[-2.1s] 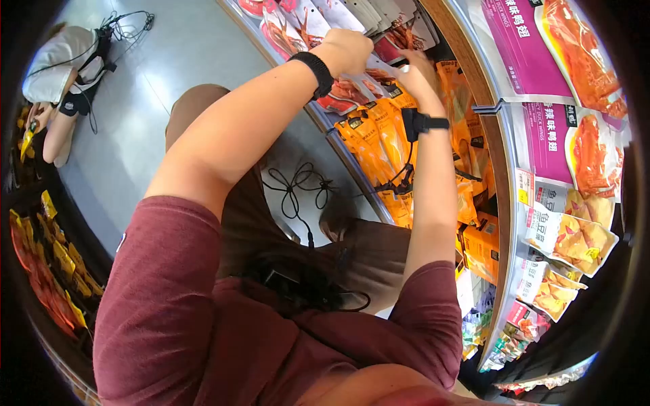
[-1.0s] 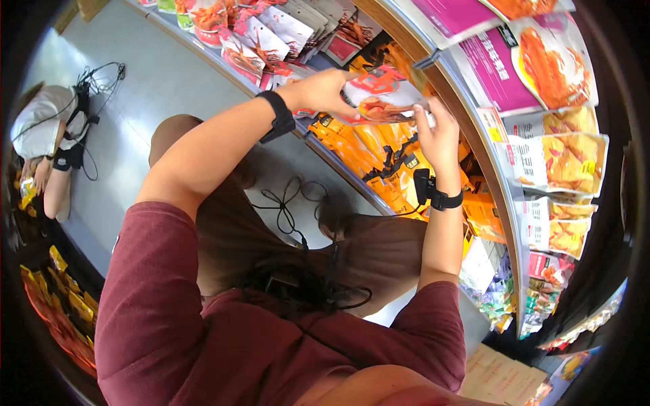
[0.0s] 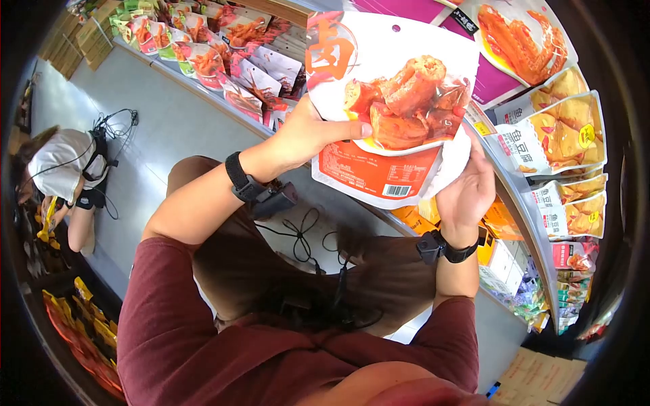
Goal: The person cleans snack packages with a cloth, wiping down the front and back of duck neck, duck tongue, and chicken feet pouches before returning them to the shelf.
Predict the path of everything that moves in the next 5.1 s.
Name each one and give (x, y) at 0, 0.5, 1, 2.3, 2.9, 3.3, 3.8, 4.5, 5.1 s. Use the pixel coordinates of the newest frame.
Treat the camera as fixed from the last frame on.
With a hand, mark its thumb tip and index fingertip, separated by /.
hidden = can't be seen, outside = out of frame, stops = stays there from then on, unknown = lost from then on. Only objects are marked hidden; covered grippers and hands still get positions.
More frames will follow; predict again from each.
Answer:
red and white duck neck pouch: (391, 110) (348, 75) (295, 31) (356, 43) (354, 36) (362, 44) (363, 49) (359, 46) (353, 34)
white cleaning cloth: (452, 164) (416, 158) (387, 167) (443, 98) (404, 120) (449, 133) (404, 148) (354, 181) (446, 164)
left hand: (369, 134)/(375, 91) (328, 87)/(328, 54) (255, 32)/(267, 13) (335, 40)/(336, 20) (310, 29)/(333, 27) (321, 39)/(348, 38) (318, 45)/(347, 42) (307, 38)/(334, 30) (302, 37)/(305, 10)
right hand: (485, 151)/(458, 119) (408, 151)/(417, 133) (387, 157)/(389, 146) (430, 116)/(443, 101) (412, 137)/(412, 124) (465, 130)/(474, 113) (409, 127)/(415, 114) (368, 150)/(364, 128) (467, 125)/(449, 108)

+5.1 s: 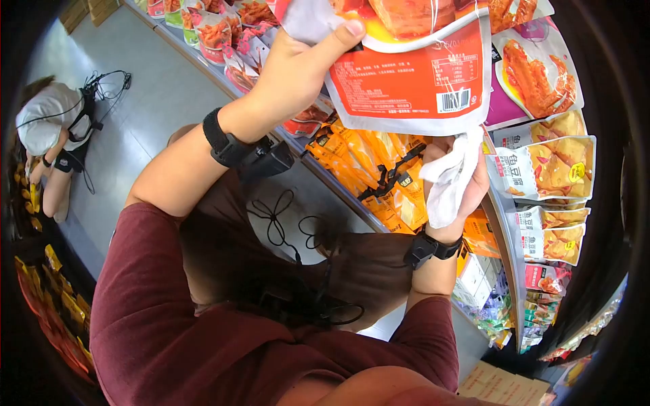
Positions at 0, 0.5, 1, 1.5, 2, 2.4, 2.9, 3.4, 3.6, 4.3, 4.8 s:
red and white duck neck pouch: (398, 36) (394, 29) (382, 32) (390, 44) (424, 132) (418, 139) (390, 142) (380, 135) (376, 136) (412, 142) (405, 149)
white cleaning cloth: (452, 175) (416, 165) (367, 167) (378, 194) (471, 178) (400, 131) (461, 119) (435, 117) (427, 119) hidden hidden
left hand: (350, 24)/outside (359, 24)/(365, 7) (355, 33)/(367, 26) (366, 41)/(371, 26) (389, 151)/(386, 127) (384, 156)/(403, 116) (383, 146)/(396, 99) (373, 138)/(392, 79) (373, 135)/(389, 78) (369, 165)/(415, 149) (371, 120)/(378, 74)
right hand: (477, 142)/(463, 123) (450, 155)/(451, 131) (384, 155)/(393, 148) (378, 182)/(374, 171) (482, 190)/(495, 173) (385, 173)/(392, 143) (438, 148)/(456, 118) (418, 148)/(430, 115) (413, 152)/(427, 119) (389, 188)/(416, 134) (452, 171)/(451, 148)

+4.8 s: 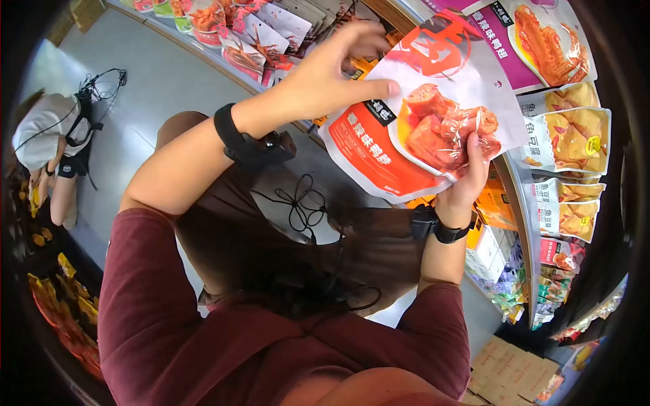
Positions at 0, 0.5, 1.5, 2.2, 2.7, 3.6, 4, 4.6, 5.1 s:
red and white duck neck pouch: (427, 114) (433, 88) (415, 106) (428, 114) (415, 66) (402, 116) (374, 138) (362, 50) (361, 32)
white cleaning cloth: hidden (505, 149) (436, 107) (426, 80) (444, 103) (462, 144) (423, 164) (392, 76) (386, 53)
left hand: (390, 84)/(393, 36) (399, 109)/(408, 84) (399, 88)/(410, 94) (402, 100)/(402, 103) (361, 22)/(387, 41) (393, 93)/(396, 92) (373, 119)/(368, 116) (301, 8)/(297, 2) (262, 32)/(262, 30)
right hand: (476, 137)/(472, 114) (532, 162)/(523, 133) (400, 145)/(445, 86) (360, 163)/(406, 89) (396, 137)/(442, 99) (466, 140)/(466, 127) (410, 153)/(416, 145) (404, 62)/(399, 64) (390, 44)/(392, 47)

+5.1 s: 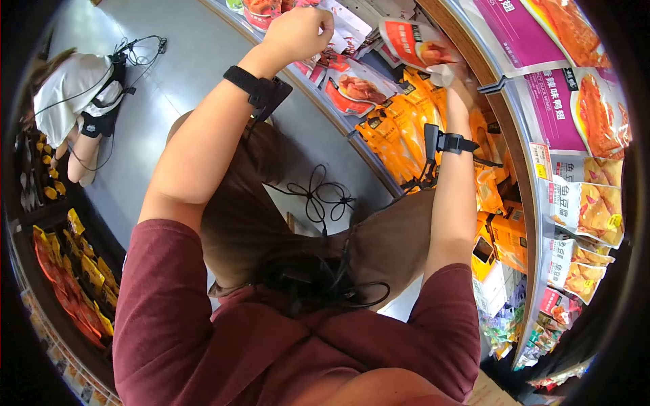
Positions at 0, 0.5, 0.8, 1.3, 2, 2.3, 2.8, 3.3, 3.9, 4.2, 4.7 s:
red and white duck neck pouch: (421, 48) (380, 66) stops
white cleaning cloth: (442, 74) (408, 65) (408, 70) (384, 96) (428, 124) (405, 103) (374, 55) (338, 40) (378, 27) (345, 6) (317, 5)
left hand: (325, 31)/(324, 29) (312, 21)/(311, 16) (332, 32)/(328, 28) (386, 99)/(397, 85) (420, 133)/(428, 123) (399, 107)/(408, 99) (364, 61)/(377, 54) (335, 42)/(352, 41) (376, 30)/(391, 22) (349, 14)/(359, 4) (324, 7)/outside
right hand: (448, 66)/(448, 69) (400, 65)/(405, 57) (395, 66)/(407, 58) (425, 122)/(409, 117) (318, 217)/(313, 211) (314, 187)/(308, 183) (278, 145)/(271, 144) (222, 176)/(221, 172) (480, 157)/(474, 155) (482, 239)/(476, 251) (480, 232)/(480, 255)

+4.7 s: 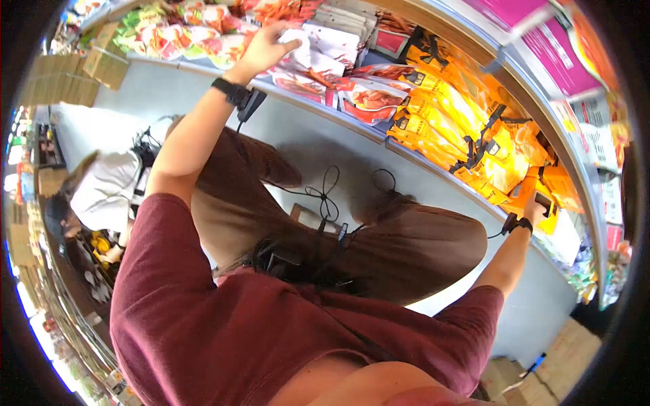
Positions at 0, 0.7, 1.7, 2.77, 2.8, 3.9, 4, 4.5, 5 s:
white cleaning cloth: (294, 44) (242, 35) hidden hidden hidden (427, 58) (424, 48) (313, 81) (356, 48)
pink and white snack pouch: (303, 84) (280, 85) (309, 95) (349, 63) (344, 59) (306, 7) (308, 2) (316, 18) (315, 24)
left hand: (301, 42)/(299, 31) (243, 31)/(246, 22) (293, 108)/(313, 80) (317, 71)/(330, 54) (314, 67)/(326, 50) (277, 24)/(284, 3) (284, 28)/(291, 6) (300, 45)/(315, 34) (299, 48)/(315, 32)
right hand: (534, 189)/(542, 211) (294, 86)/(297, 73) (356, 64)/(354, 52) (438, 92)/(436, 81) (446, 91)/(450, 78) (437, 49)/(431, 48) (428, 48)/(439, 40) (317, 94)/(317, 79) (348, 64)/(358, 50)

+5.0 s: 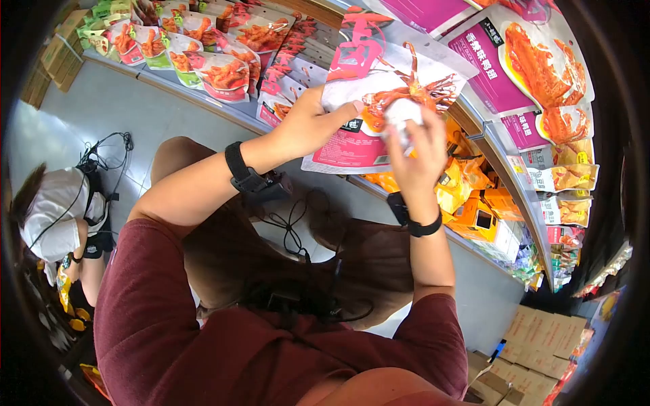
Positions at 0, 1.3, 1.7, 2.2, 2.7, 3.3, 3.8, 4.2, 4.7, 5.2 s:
white cleaning cloth: (403, 119) (440, 106) (343, 148) (333, 153) (370, 132) (399, 128) (333, 156) (360, 134) (404, 132) hidden
pink and white snack pouch: (386, 93) (382, 109) (380, 91) (389, 101) (382, 93) (366, 76) (365, 70) (369, 74) (356, 67) (426, 128)
left hand: (362, 108)/(369, 93) (357, 114)/(362, 102) (348, 88)/(356, 76) (350, 90)/(361, 103) (333, 73)/(350, 82) (314, 49)/(331, 48) (302, 47)/(324, 46) (307, 56)/(329, 57) (292, 40)/(313, 39) (381, 176)/(404, 112)
right hand: (390, 129)/(407, 122) (434, 118)/(447, 103) (349, 168)/(348, 151) (345, 166)/(342, 149) (366, 152)/(375, 136) (398, 142)/(406, 128) (343, 171)/(338, 159) (366, 148)/(364, 137) (400, 143)/(407, 134) (350, 174)/(376, 122)

